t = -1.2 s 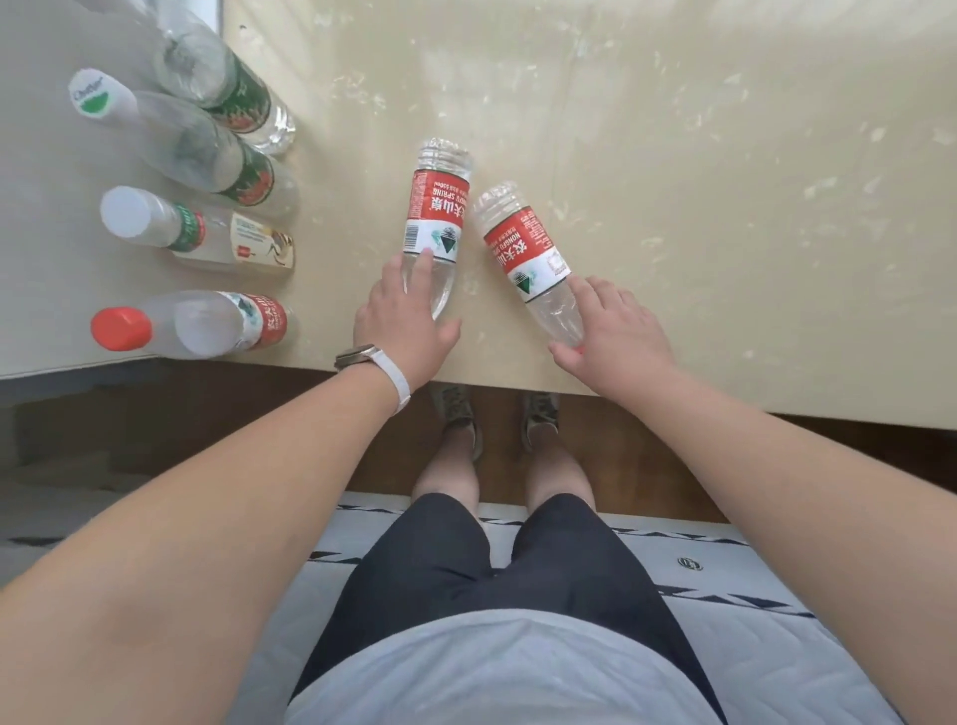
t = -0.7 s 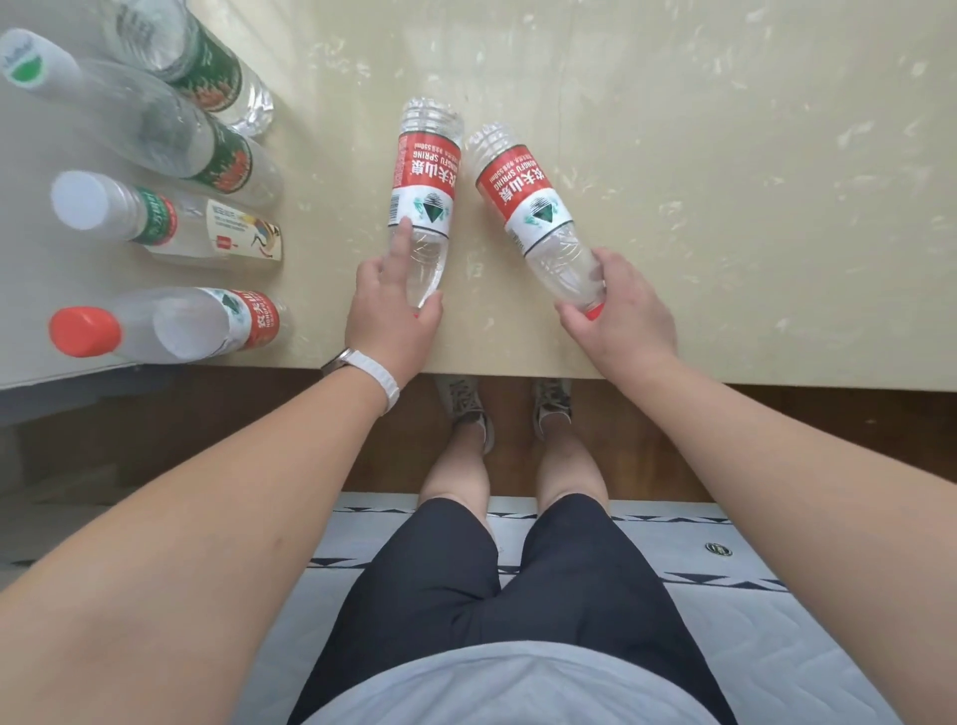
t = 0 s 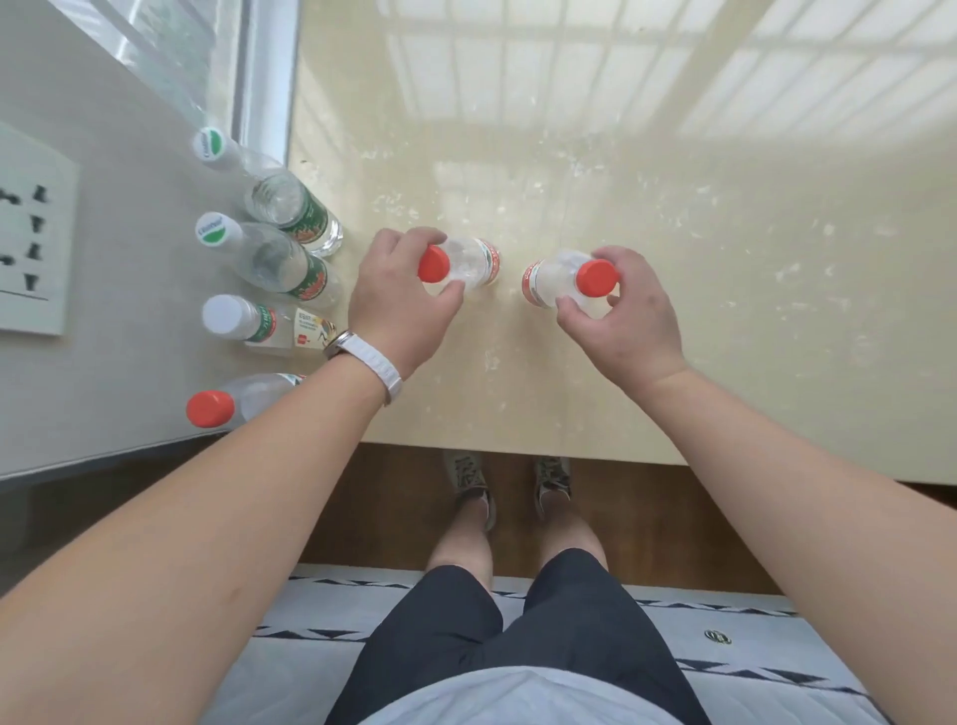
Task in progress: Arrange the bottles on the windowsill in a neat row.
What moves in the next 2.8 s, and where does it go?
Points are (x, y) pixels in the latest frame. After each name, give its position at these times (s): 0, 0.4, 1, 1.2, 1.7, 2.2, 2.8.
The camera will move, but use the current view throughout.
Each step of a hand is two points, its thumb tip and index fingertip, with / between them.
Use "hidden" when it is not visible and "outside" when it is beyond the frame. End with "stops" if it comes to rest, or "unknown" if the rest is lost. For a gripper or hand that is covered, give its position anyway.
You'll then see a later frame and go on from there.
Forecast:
clear water bottle with red cap and red label: (464, 262) (479, 224) (384, 259) (349, 258) (338, 250) (335, 256) (333, 256)
clear water bottle with red cap and red label: (561, 283) (558, 257) (447, 197) (391, 189) (344, 190) (344, 192) (351, 197)
left hand: (455, 280)/(442, 241) (494, 238)/(481, 195) (410, 254)/(370, 233) (380, 250)/(341, 236) (365, 246)/(313, 221) (362, 255)/(301, 230) (361, 252)/(291, 237)
right hand: (561, 297)/(588, 259) (548, 270)/(569, 228) (441, 219)/(447, 167) (391, 216)/(388, 159) (352, 213)/(334, 161) (353, 216)/(331, 161) (358, 225)/(344, 161)

